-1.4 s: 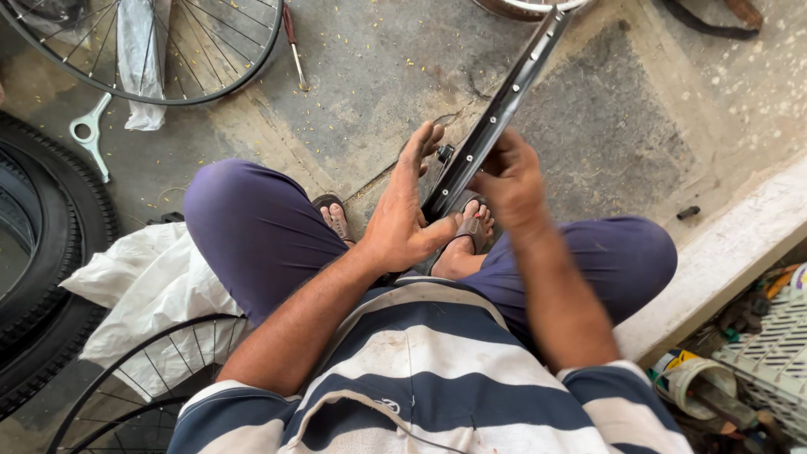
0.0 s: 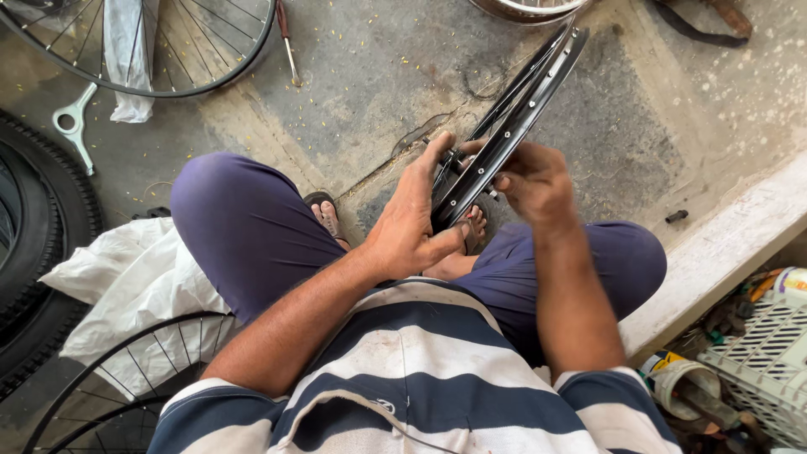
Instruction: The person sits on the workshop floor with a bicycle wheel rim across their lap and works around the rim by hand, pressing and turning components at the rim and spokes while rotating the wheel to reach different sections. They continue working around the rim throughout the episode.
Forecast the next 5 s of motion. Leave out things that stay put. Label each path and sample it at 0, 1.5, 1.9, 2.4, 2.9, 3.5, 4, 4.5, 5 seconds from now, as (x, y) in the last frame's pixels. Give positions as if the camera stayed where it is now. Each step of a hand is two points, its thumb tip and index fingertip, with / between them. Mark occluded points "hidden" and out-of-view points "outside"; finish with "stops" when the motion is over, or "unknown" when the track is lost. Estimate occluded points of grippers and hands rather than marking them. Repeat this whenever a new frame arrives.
black spoked bicycle wheel: (487, 156) (491, 151) (491, 154) (467, 133) (467, 127) (471, 145) (459, 144) (471, 147) (480, 151)
left hand: (457, 231)/(438, 135) (455, 230)/(445, 133) (459, 222)/(447, 128) (453, 203)/(431, 103) (448, 195)/(428, 100) (453, 212)/(440, 113) (477, 168)/(462, 60) (460, 200)/(472, 101) (465, 206)/(472, 104)
right hand: (501, 185)/(487, 152) (491, 182)/(495, 153) (472, 163)/(496, 144) (450, 125)/(450, 104) (447, 122)/(478, 125) (480, 165)/(458, 133) (448, 154)/(461, 122) (484, 151)/(491, 128) (492, 144)/(503, 122)

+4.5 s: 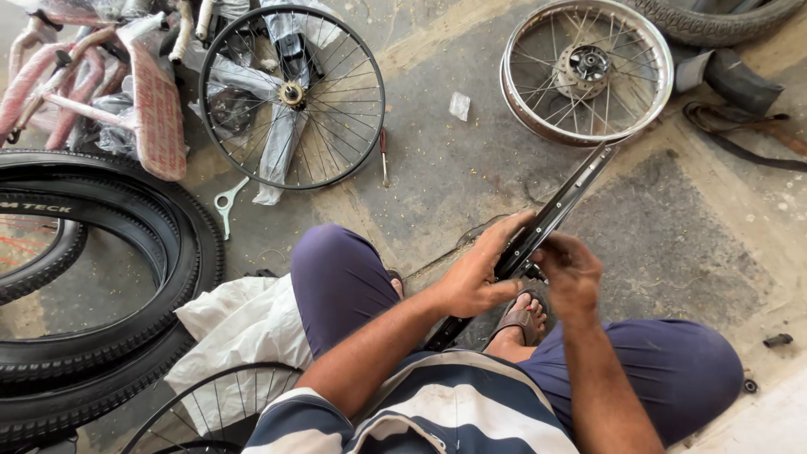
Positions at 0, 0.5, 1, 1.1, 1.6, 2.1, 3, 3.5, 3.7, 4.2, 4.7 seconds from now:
black spoked bicycle wheel: (526, 247) (533, 249) (531, 248) (533, 250) (535, 251) (535, 250) (542, 249) (545, 249) (535, 246) stops
left hand: (515, 287)/(525, 212) (519, 292)/(525, 214) (519, 293)/(518, 211) (521, 295)/(522, 214) (520, 295)/(519, 212) (523, 295)/(521, 213) (529, 297)/(530, 212) stops
right hand: (539, 252)/(545, 234) (544, 246)/(553, 229) (544, 248)/(553, 233) (532, 236)/(542, 223) (540, 231)/(559, 228) (532, 238)/(534, 225) (554, 255)/(555, 227) (541, 230)/(548, 215) (536, 248)/(527, 230) (538, 233)/(559, 246) (551, 257)/(546, 227)

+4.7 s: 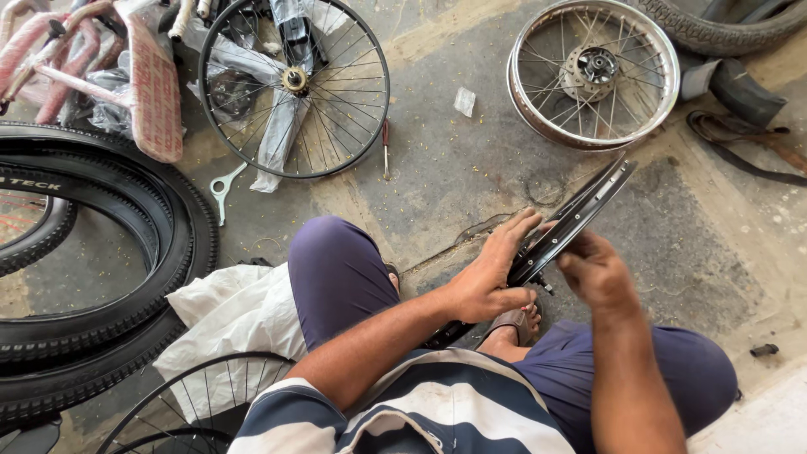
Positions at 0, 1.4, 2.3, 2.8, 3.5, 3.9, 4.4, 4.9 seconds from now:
black spoked bicycle wheel: (540, 253) (543, 250) (539, 248) (536, 251) (533, 254) (528, 250) (542, 231) (543, 241)
small metal spoke key: hidden hidden (564, 258) (558, 247) (564, 239) (568, 235) (568, 221) hidden
left hand: (530, 299)/(534, 215) (532, 300)/(533, 217) (555, 287)/(551, 210) (540, 290)/(546, 230) (519, 308)/(530, 257) (515, 309)/(519, 253) (554, 268)/(539, 185) (558, 279)/(540, 194)
right hand: (551, 260)/(548, 230) (547, 255)/(543, 234) (546, 245)/(561, 243) (571, 248)/(570, 241) (572, 246)/(584, 238) (587, 230)/(584, 220) (572, 229)/(575, 213) (573, 235)/(581, 222)

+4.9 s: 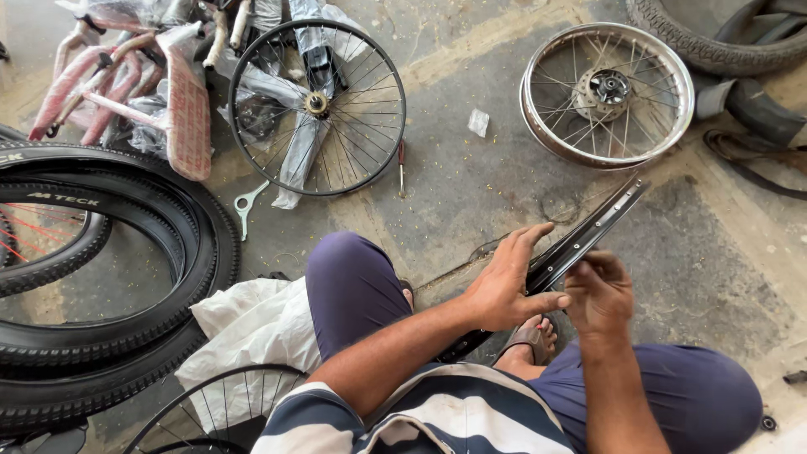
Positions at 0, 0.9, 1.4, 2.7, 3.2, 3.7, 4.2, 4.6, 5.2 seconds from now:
black spoked bicycle wheel: (551, 266) (550, 265) (551, 263) (559, 269) (561, 272) (563, 269) (573, 271) (576, 270) (556, 262)
left hand: (565, 305)/(547, 221) (567, 305)/(548, 222) (566, 302)/(547, 216) (569, 313)/(565, 227) (567, 318)/(552, 231) (565, 317)/(543, 230) (568, 321)/(554, 238) (572, 322)/(559, 239) (557, 310)/(537, 230)
right hand: (582, 261)/(590, 247) (573, 260)/(589, 248) (572, 243)/(591, 240) (587, 260)/(575, 241) (545, 263)/(545, 244) (561, 253)/(581, 242) (583, 283)/(571, 250) (545, 270)/(547, 248) (556, 255)/(578, 242)

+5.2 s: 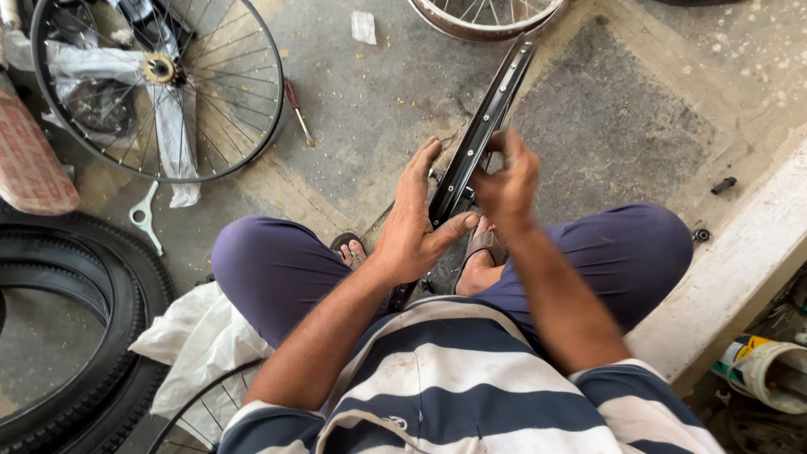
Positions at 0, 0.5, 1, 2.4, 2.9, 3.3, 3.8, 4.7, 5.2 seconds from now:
small metal spoke key: (492, 161) (482, 145) hidden (482, 185) (483, 184) (486, 183) (491, 182) (494, 187) (492, 191)
left hand: (473, 222)/(430, 144) (479, 164)/(473, 75) (444, 237)/(436, 160) (439, 185)/(466, 181) (446, 180)/(463, 173) (461, 175)/(481, 184) (456, 189)/(475, 183) (448, 173)/(475, 178) (457, 178)/(484, 189)
right hand: (465, 160)/(482, 138) (498, 149)/(497, 140) (469, 172)/(466, 160) (445, 173)/(471, 166) (446, 167)/(473, 166) (466, 198)/(454, 160) (447, 173)/(465, 161) (449, 180)/(466, 164) (482, 197)/(472, 169)

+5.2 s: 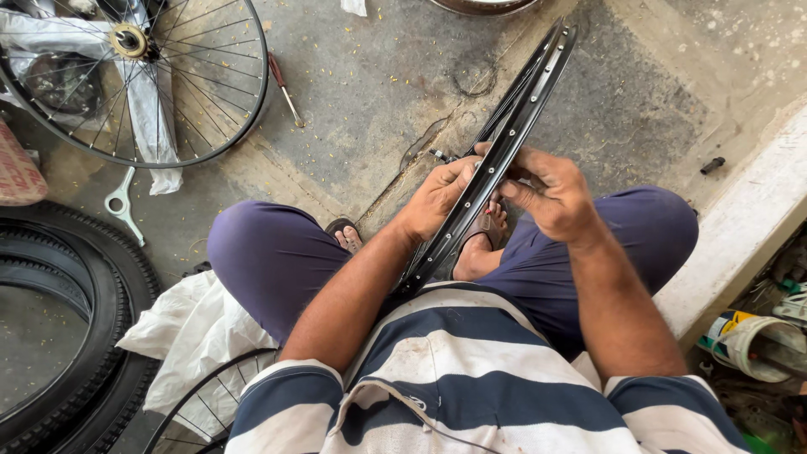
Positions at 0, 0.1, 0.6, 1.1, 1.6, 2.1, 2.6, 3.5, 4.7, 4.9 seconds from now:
small metal spoke key: (510, 181) (510, 182) (510, 187) (509, 196) (502, 180) (497, 165) (491, 151) (491, 158) hidden hidden
left hand: (470, 167)/(497, 178) (479, 163)/(502, 177) (451, 144)/(485, 174) (461, 126)/(480, 112) (463, 220)/(464, 133) (490, 191)/(468, 112) (498, 193)/(470, 114) (499, 201)/(460, 120) (509, 208)/(470, 121) (503, 207)/(463, 121)
right hand: (500, 188)/(490, 159) (498, 190)/(486, 152) (465, 163)/(489, 169) (486, 188)/(497, 175) (499, 138)/(497, 121) (488, 136)/(462, 124) (469, 152)/(484, 134) (467, 161)/(479, 143) (473, 160)/(471, 132) (483, 177)/(472, 149)

